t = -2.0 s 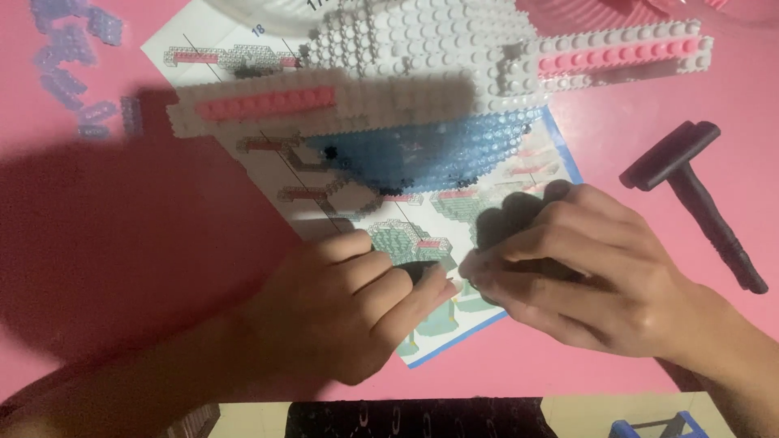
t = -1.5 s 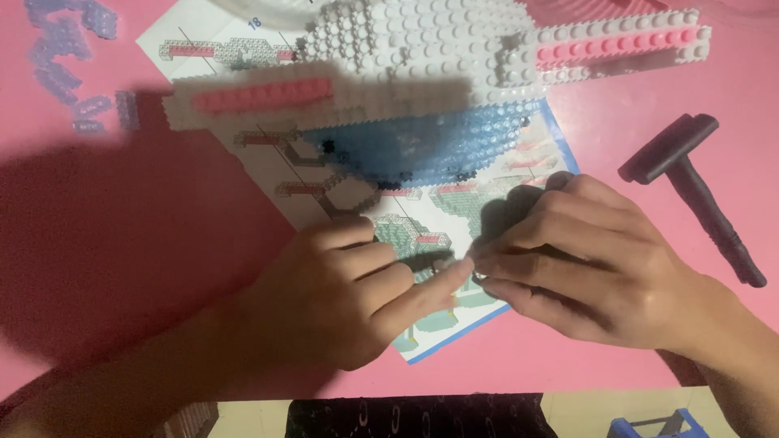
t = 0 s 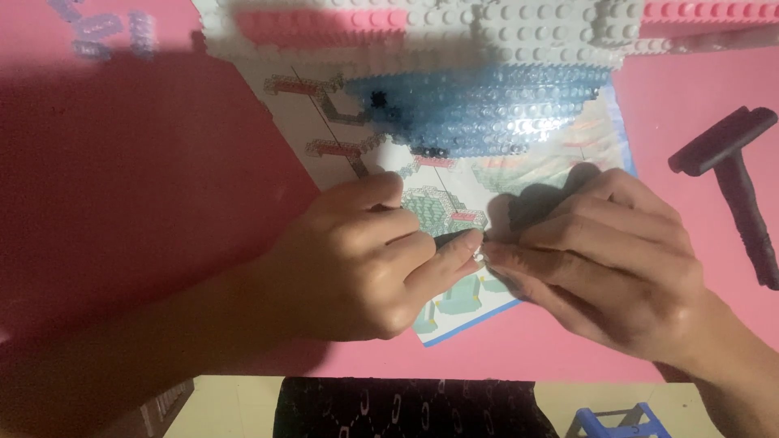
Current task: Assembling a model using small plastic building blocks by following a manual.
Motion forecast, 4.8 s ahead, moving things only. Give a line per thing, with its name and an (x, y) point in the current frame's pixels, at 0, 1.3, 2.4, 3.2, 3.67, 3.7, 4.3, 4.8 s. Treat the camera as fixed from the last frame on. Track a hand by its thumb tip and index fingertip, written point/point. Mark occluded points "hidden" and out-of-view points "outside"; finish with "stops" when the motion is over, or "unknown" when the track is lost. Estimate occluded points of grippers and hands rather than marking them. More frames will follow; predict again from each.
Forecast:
small white block assembly: (480, 253) (484, 254) (500, 254) (504, 248) (497, 250) (497, 251) hidden hidden
left hand: (475, 242)/(460, 240) (463, 251)/(470, 244) (463, 249)/(479, 253) (488, 263)/(466, 241) (485, 253)/(471, 230) (486, 253)/(472, 231) (507, 279)/(523, 264) (519, 304)/(498, 275)
right hand: (491, 253)/(488, 249) (477, 258)/(510, 245) (497, 266)/(516, 239) (501, 257)/(519, 233) (494, 264)/(520, 237) (493, 267)/(518, 237) (679, 298)/outside outside

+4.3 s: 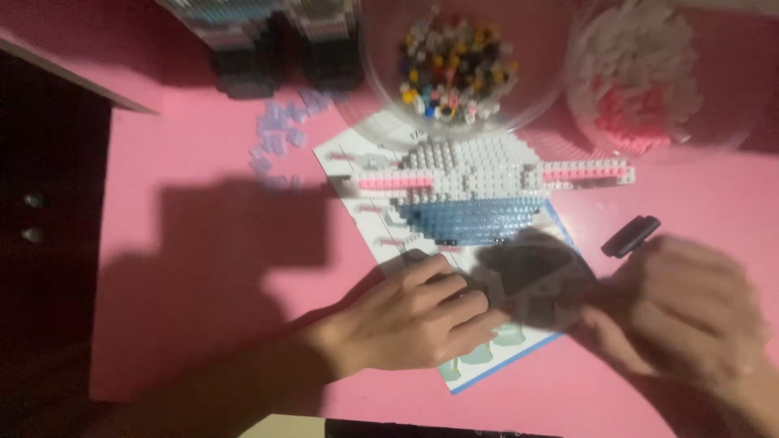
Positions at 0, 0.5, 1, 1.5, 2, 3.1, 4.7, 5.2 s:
clear bowl of white and pink blocks: (663, 73) (663, 73) (663, 73) (663, 73) (663, 73) (663, 73) hidden (726, 108)
left hand: (492, 317)/(502, 309) (500, 332)/(486, 313) (507, 329)/(505, 311) (502, 324)/(523, 302) (496, 330)/(503, 308) (489, 327)/(462, 316) (490, 326)/(471, 308) (495, 324)/(461, 315)
right hand: (569, 308)/(631, 327) (682, 108)/(714, 134) (705, 103)/(693, 129) (717, 130)/(713, 139) (703, 116)/(691, 121) (668, 113)/(653, 126) unknown

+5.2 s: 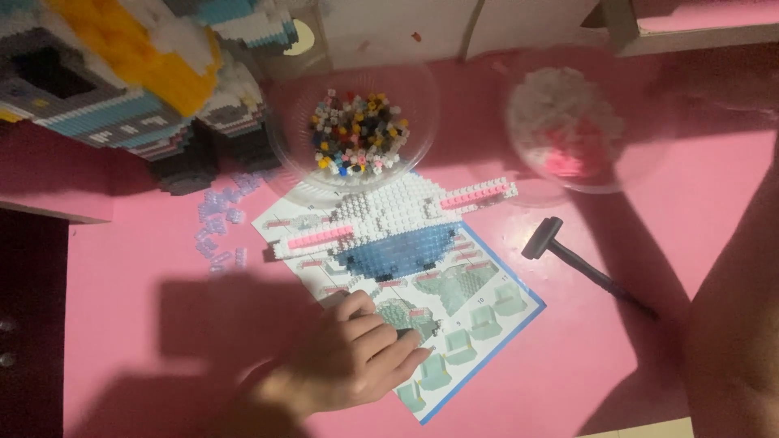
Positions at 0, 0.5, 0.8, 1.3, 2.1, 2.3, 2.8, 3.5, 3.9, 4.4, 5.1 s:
clear bowl of white and pink blocks: (587, 119) (599, 140) (599, 140) (608, 124) (622, 120) (632, 122) (631, 121) (541, 127) stops
left hand: (431, 348)/(401, 347) (432, 352)/(406, 348) (431, 354)/(397, 351) (430, 360)/(416, 347) (427, 368)/(404, 358) (428, 382)/(402, 368) (428, 378)/(381, 389) (418, 362)/(405, 343) (403, 359)/(393, 361) (383, 365)/(371, 361) (405, 348)/(396, 317)
right hand: (671, 73)/(694, 94) (507, 56)/(542, 78) (500, 65)/(518, 69) outside/(667, 11) (657, 147)/(659, 153) outside (696, 148)/(677, 194) (667, 181)/(686, 228) (409, 341)/(396, 308) (387, 343)/(378, 332) (439, 367)/(431, 323)

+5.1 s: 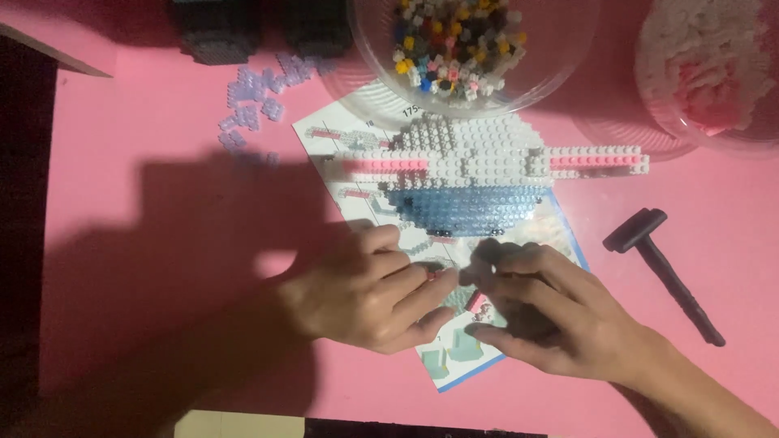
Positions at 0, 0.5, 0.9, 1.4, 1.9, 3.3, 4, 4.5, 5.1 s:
small white block assembly: (483, 315) (483, 315) (483, 315) (486, 317) (481, 322) (460, 321) (455, 320) (450, 321) hidden
small pink brick: hidden hidden hidden hidden (469, 309) (452, 313) stops
left hand: (455, 307)/(451, 269) (427, 276)/(450, 273) (455, 281)/(439, 300) (467, 297)/(473, 310) (473, 306)/(454, 290) (452, 312)/(382, 330) (425, 277)/(387, 321) (435, 285)/(385, 321) (421, 289)/(388, 326)
right hand: (482, 334)/(486, 285) (486, 339)/(484, 279) (490, 334)/(503, 299) (490, 331)/(497, 306) (490, 340)/(485, 308) (476, 332)/(464, 306) (470, 334)/(462, 308) (466, 331)/(455, 303) (461, 347)/(452, 308)

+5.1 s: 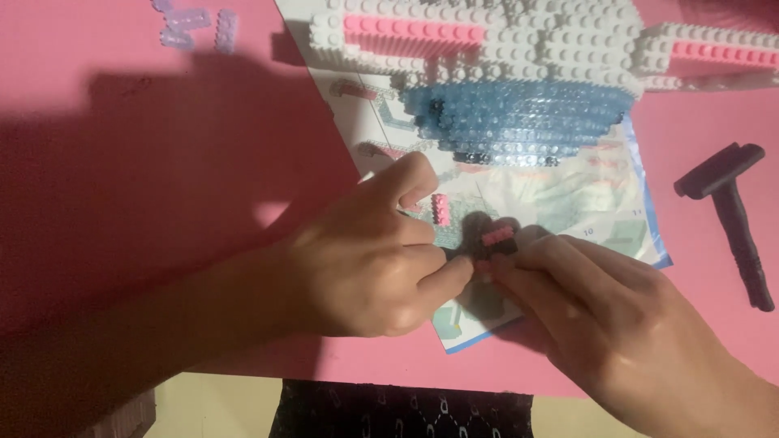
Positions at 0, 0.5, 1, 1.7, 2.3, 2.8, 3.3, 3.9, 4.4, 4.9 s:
small black toy hammer: (734, 219) (734, 219) (734, 219) (734, 219) (734, 219) (734, 219) (734, 219) (734, 219) (734, 219) (723, 232)
left hand: (449, 236)/(403, 282) (477, 257)/(440, 277) (493, 282)/(425, 285) (481, 228)/(437, 251) (489, 242)/(407, 266) (466, 230)/(441, 255) (471, 260)/(419, 287) (459, 254)/(502, 262) (492, 282)/(524, 226) (485, 262)/(410, 265)
right hand: (491, 309)/(489, 262) (496, 297)/(492, 258) (504, 306)/(499, 259) (499, 287)/(508, 262) (494, 288)/(496, 253) (494, 293)/(501, 263) (494, 292)/(499, 263) (506, 307)/(512, 258) (512, 298)/(520, 269) (742, 269)/(756, 272)

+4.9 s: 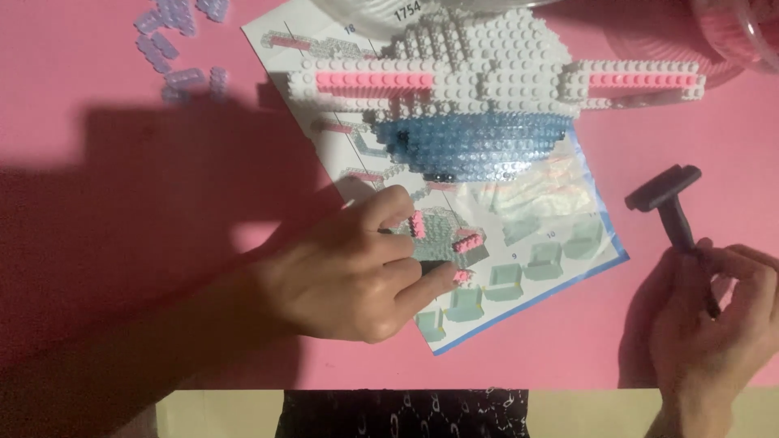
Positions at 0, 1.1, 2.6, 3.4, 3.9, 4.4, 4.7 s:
small black toy hammer: (678, 227) (648, 268) (646, 222) stops
small pink brick: (463, 276) (465, 272) (484, 255) (480, 257) (474, 258) stops
small pink brick: (467, 243) (467, 243) (500, 264) (492, 258) (483, 258) stops
left hand: (458, 271)/(393, 278) (457, 276)/(421, 270) (463, 234)/(473, 247) (464, 234)/(457, 248) (447, 236)/(454, 247) (437, 248)/(458, 247) (443, 254)/(469, 249)
right hand: (699, 261)/(708, 262) (697, 336)/(664, 327) (494, 281)/(502, 253) (493, 271)/(494, 251) (479, 271)/(491, 245) (483, 270)/(493, 247) (476, 276)/(488, 248)

